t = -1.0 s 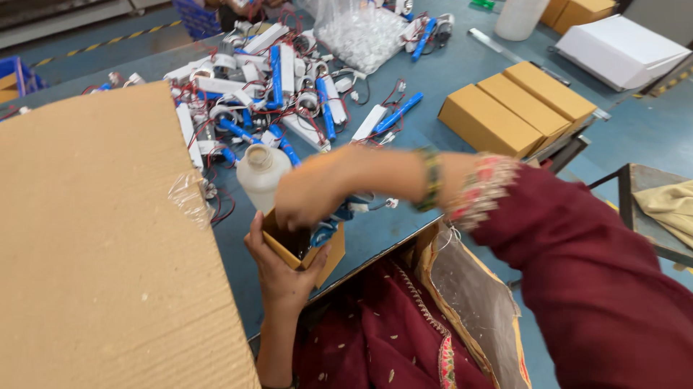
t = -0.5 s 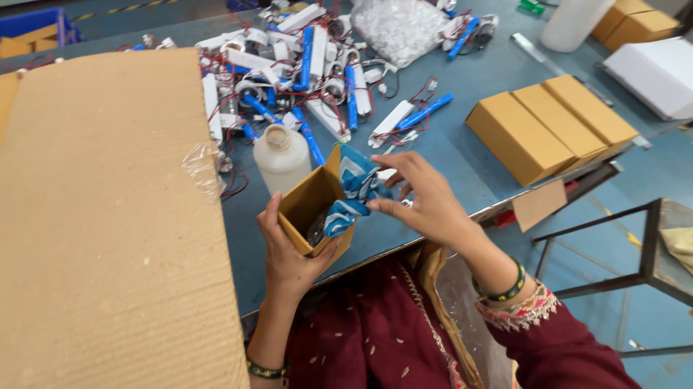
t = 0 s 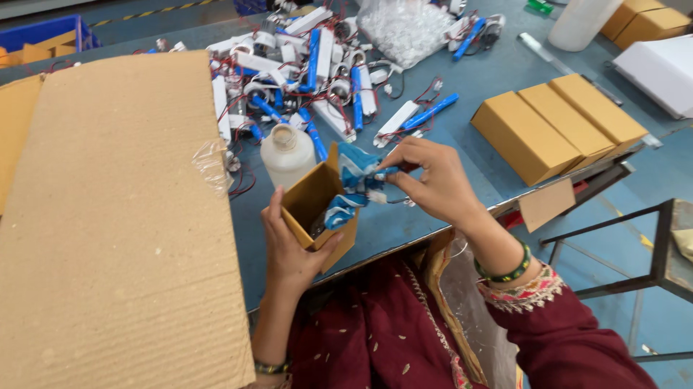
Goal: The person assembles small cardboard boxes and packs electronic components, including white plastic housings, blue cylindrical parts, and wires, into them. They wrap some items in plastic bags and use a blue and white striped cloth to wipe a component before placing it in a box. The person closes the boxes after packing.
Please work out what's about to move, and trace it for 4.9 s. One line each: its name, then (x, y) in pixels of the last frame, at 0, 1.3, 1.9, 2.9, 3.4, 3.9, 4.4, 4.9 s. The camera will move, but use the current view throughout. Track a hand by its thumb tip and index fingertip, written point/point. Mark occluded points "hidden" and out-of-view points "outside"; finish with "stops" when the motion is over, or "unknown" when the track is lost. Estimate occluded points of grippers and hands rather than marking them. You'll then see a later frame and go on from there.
open brown cardboard box: (319, 207) (308, 196) (317, 200) (319, 201) (313, 203) (313, 210) (316, 207) (318, 196)
blue and white striped cloth: (357, 184) (362, 195) (386, 181) (495, 171) (461, 134) (477, 142) stops
white housing wired to blue cylindrical battery: (403, 122) (403, 122) (403, 122) (403, 122) (403, 122) (402, 121) (409, 107) (440, 114)
left hand: (343, 234)/(278, 183) (318, 220)/(330, 190) (337, 217)/(346, 201) (354, 218)/(354, 197) (355, 221)/(352, 199) (356, 229)/(353, 203) (355, 233)/(353, 203) (350, 210)/(345, 184)
right hand: (393, 176)/(383, 164) (375, 204)/(362, 199) (406, 154)/(401, 157) (524, 144)/(517, 142) (458, 147)/(479, 122) (402, 138)/(386, 122) (407, 116)/(403, 104) (442, 129)/(436, 120)

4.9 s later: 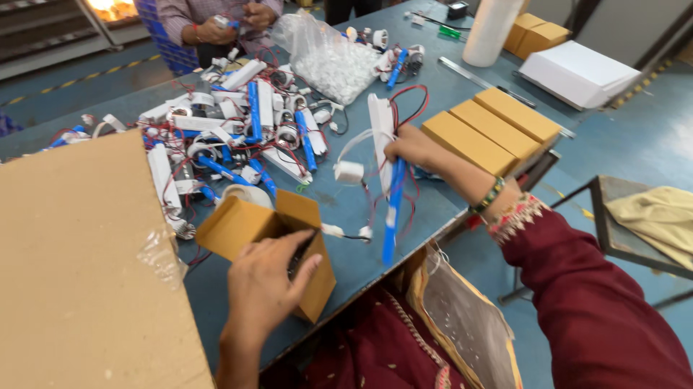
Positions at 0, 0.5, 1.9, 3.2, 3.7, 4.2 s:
white housing wired to blue cylindrical battery: (384, 146) (412, 291) (397, 266) (442, 217) (442, 218) (453, 242)
left hand: (318, 257)/(307, 231) (312, 247)/(296, 215) (389, 359)/(398, 347) (393, 324)/(388, 319) (402, 323)/(402, 318) (420, 311)/(421, 298)
right hand: (390, 156)/(383, 148) (425, 281)/(399, 260) (437, 228)/(406, 228) (458, 167)/(437, 153) (463, 170)/(442, 152) (455, 241)/(436, 195)

